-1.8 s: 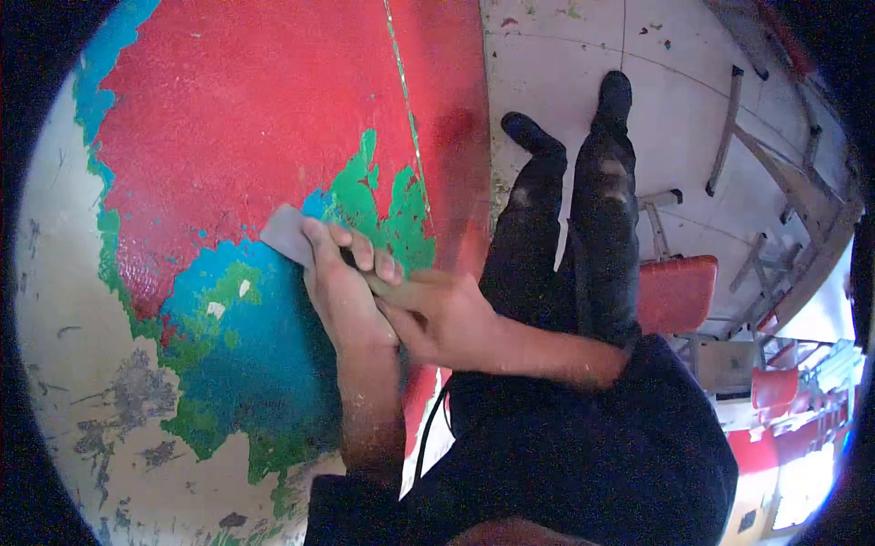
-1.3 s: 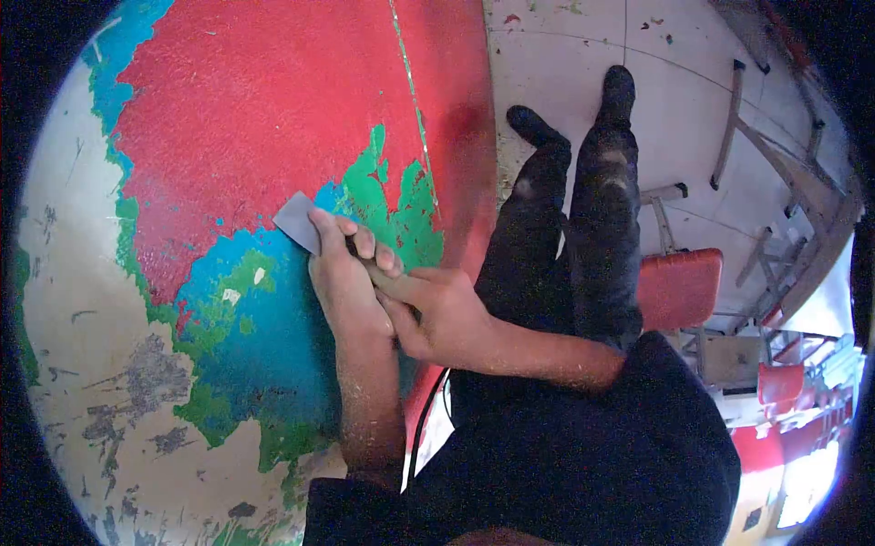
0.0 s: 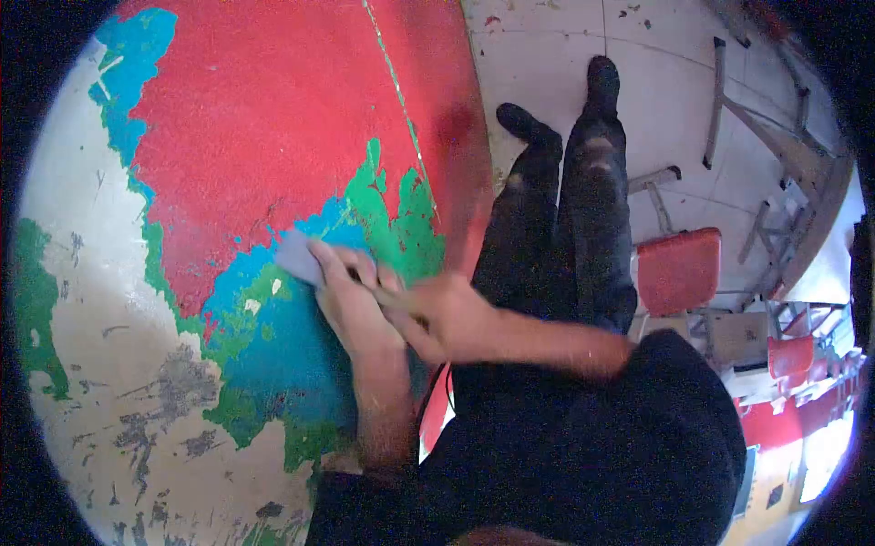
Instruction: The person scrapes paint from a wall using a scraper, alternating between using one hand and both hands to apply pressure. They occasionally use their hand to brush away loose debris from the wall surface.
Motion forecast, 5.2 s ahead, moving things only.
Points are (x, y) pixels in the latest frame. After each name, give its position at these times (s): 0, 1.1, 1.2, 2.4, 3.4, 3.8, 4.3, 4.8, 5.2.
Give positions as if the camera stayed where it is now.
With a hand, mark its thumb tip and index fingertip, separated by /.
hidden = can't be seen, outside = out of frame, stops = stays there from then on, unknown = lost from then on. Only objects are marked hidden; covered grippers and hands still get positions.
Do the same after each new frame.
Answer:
metal paint scraper with cream handle: (355, 278) (350, 301) (317, 286) (646, 78) (337, 302) (319, 278) (288, 293) (325, 297) (334, 335)
left hand: (309, 241)/(348, 257) (291, 265)/(333, 278) (277, 264)/(318, 276) (201, 267)/(204, 268) (254, 291)/(295, 262) (242, 269)/(292, 254) (223, 294)/(277, 294) (260, 290)/(313, 290) (261, 321)/(313, 325)
right hand: (399, 320)/(386, 306) (395, 339)/(368, 316) (375, 335)/(348, 314) (668, 97)/(646, 74) (389, 294)/(360, 275) (371, 281)/(351, 262) (361, 299)/(359, 296) (387, 299)/(372, 295) (378, 327)/(364, 321)

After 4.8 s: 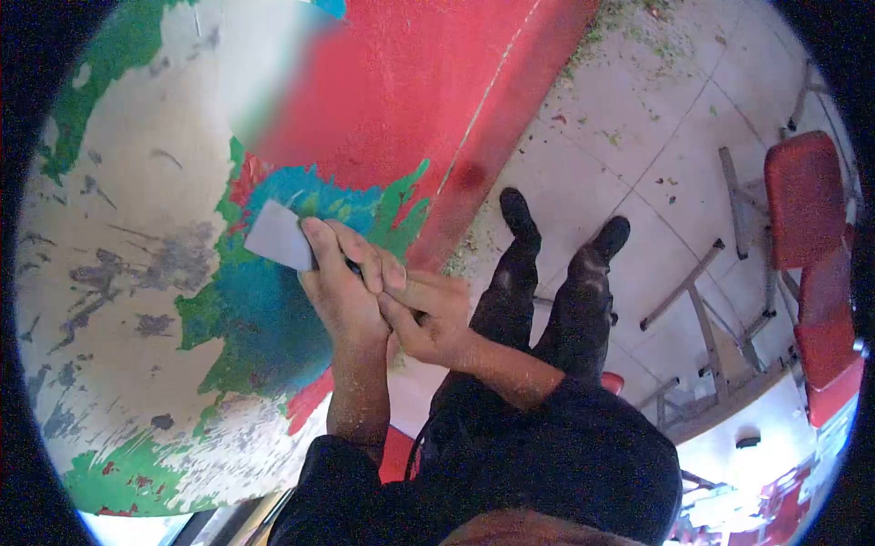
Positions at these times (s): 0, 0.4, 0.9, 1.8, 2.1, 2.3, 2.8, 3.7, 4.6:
metal paint scraper with cream handle: (350, 266) (337, 300) (330, 265) (355, 279) (341, 281) (340, 302) (352, 252) (343, 284) (324, 260)
left hand: (306, 224)/(352, 256) (289, 250)/(330, 283) (298, 210)/(337, 252) (319, 234)/(351, 267) (308, 239)/(344, 276) (301, 256)/(338, 290) (333, 193)/(363, 238) (296, 222)/(333, 262) (284, 208)/(323, 259)
right hand: (389, 297)/(382, 287) (368, 314)/(361, 302) (366, 295)/(364, 294) (382, 308)/(384, 309) (376, 317)/(379, 314) (365, 331)/(364, 324) (383, 285)/(373, 275) (372, 306)/(373, 305) (354, 318)/(355, 311)

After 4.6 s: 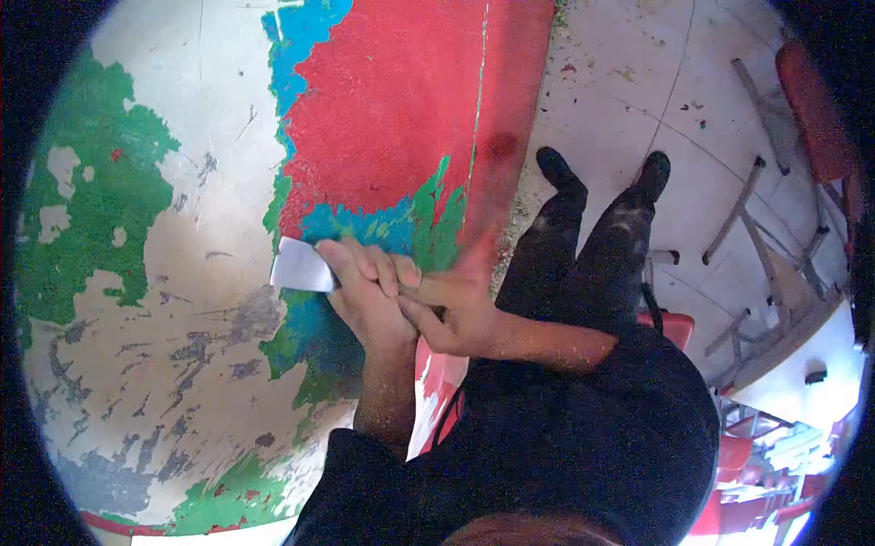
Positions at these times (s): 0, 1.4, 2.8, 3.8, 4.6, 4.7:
metal paint scraper with cream handle: (369, 283) (395, 235) (366, 278) (395, 262) (397, 259) (379, 241)
left hand: (323, 253)/(367, 283) (359, 197)/(391, 231) (325, 246)/(366, 275) (352, 224)/(391, 255) (350, 213)/(389, 243) (341, 211)/(384, 238)
right hand: (407, 322)/(407, 315) (421, 270)/(413, 262) (406, 311)/(405, 308) (426, 283)/(417, 275) (422, 273)/(414, 265) (415, 267)/(406, 260)

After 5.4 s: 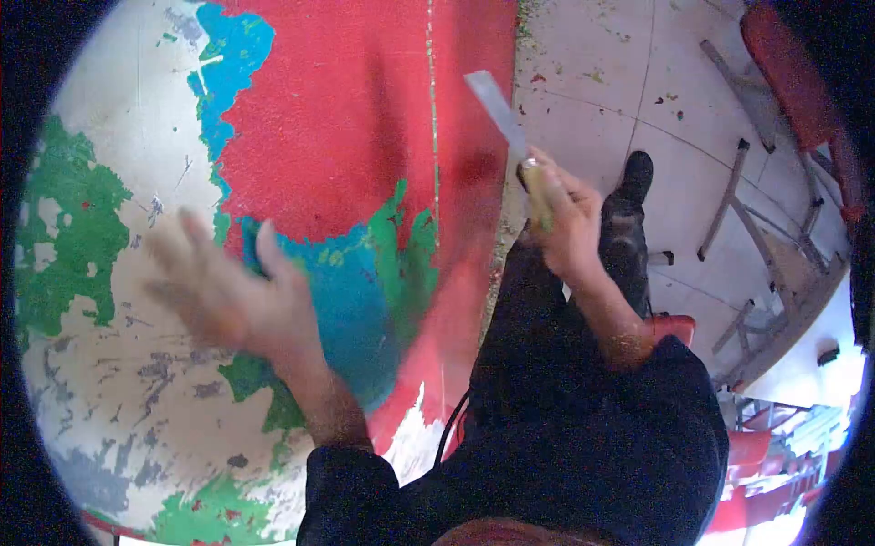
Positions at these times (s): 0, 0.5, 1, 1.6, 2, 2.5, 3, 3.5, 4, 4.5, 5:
metal paint scraper with cream handle: (518, 147) (726, 180) (721, 203) (694, 247) (677, 187) (672, 224) (655, 221) (598, 217) (519, 189) (500, 174) (497, 175)
red chair with metal legs: (673, 330) (673, 330) (673, 330) (673, 330) (673, 330) (673, 330) (673, 330) (673, 330) (673, 330) (662, 347) (657, 341)
left hand: (284, 226)/(208, 214) (268, 274)/(215, 240) (386, 247)/(372, 215) (460, 171)/(448, 156) (606, 147)/(619, 142) (636, 192)/(636, 140) (613, 174)/(597, 130) (529, 200)/(560, 171) (506, 144)/(521, 173) (501, 136)/(503, 161) (496, 143)/(498, 166)
right hand: (544, 170)/(526, 156) (736, 203)/(724, 181) (733, 216)/(719, 203) (694, 250)/(693, 251) (690, 203)/(681, 189) (691, 246)/(673, 220) (673, 243)/(658, 219) (614, 239)/(602, 217) (666, 265)/(665, 263) (614, 331)/(617, 330) (644, 316)/(646, 312)

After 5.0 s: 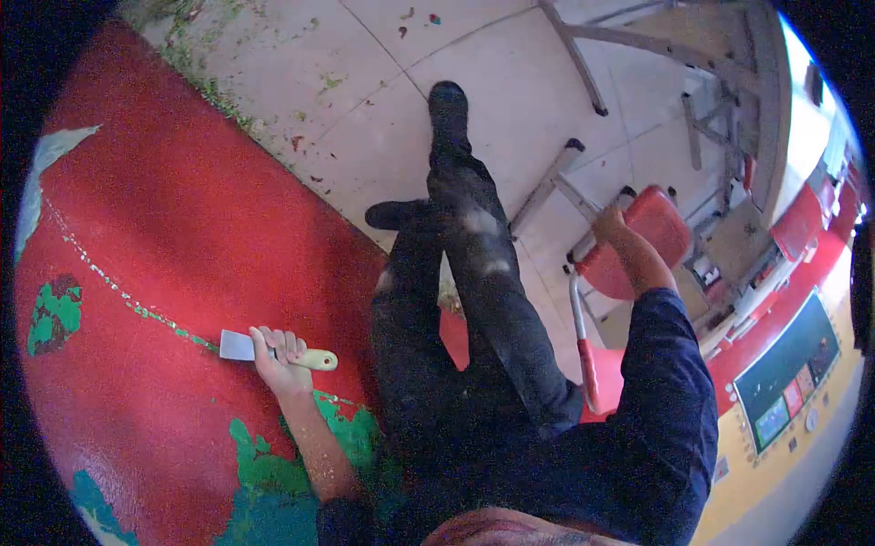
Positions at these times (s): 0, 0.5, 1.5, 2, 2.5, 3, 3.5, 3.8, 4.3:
metal paint scraper with cream handle: (278, 354) (269, 348) (203, 382) (201, 346) (201, 350) (174, 338) (247, 545) outside (214, 539)
red chair with metal legs: (636, 246) (625, 244) (573, 199) (560, 182) (540, 175) hidden hidden hidden hidden
left hand: (248, 330)/(270, 346) (247, 328)/(266, 342) (181, 357)/(199, 374) (188, 322)/(204, 338) (183, 330)/(201, 342) (159, 329)/(173, 323) outside/(211, 542) outside/(193, 534) outside/(191, 538)
right hand: (602, 234)/(601, 227) (603, 225)/(610, 222) (484, 207)/(485, 199) (567, 172)/(567, 167) (526, 169)/(523, 165) (459, 111)/(450, 105) (237, 516)/(196, 501) outside/(234, 542) (228, 538)/(206, 533)

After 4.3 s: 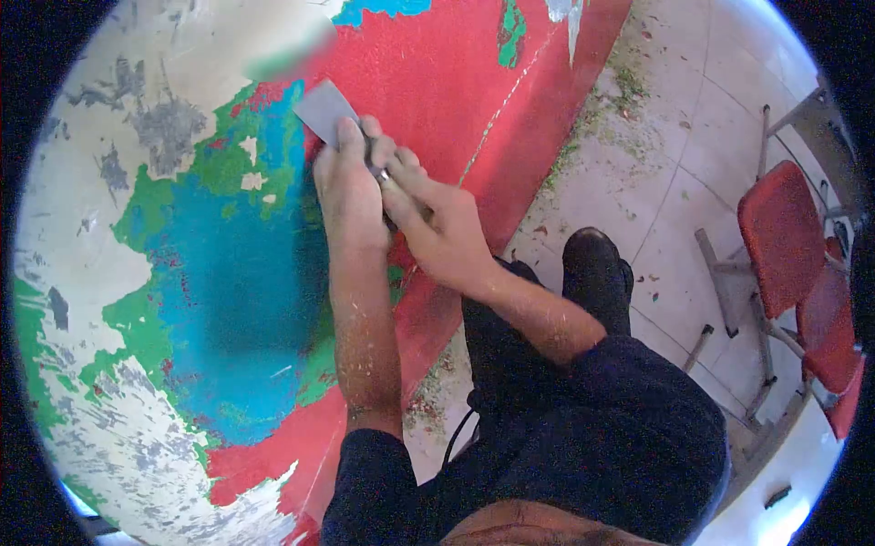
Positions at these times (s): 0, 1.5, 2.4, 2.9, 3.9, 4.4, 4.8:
metal paint scraper with cream handle: (373, 164) (339, 156) (362, 171) (369, 146) (310, 159) (340, 210) (289, 195)
left hand: (341, 114)/(376, 125) (297, 108)/(325, 111) (320, 107)/(341, 117) (326, 86)/(354, 96) (290, 114)/(309, 129) (284, 142)/(307, 162) (249, 139)/(272, 147)
right hand: (386, 190)/(378, 155) (380, 185)/(370, 163) (388, 177)/(379, 160) (398, 162)/(389, 154) (356, 190)/(345, 176) (361, 224)/(346, 216) (330, 227)/(309, 206)

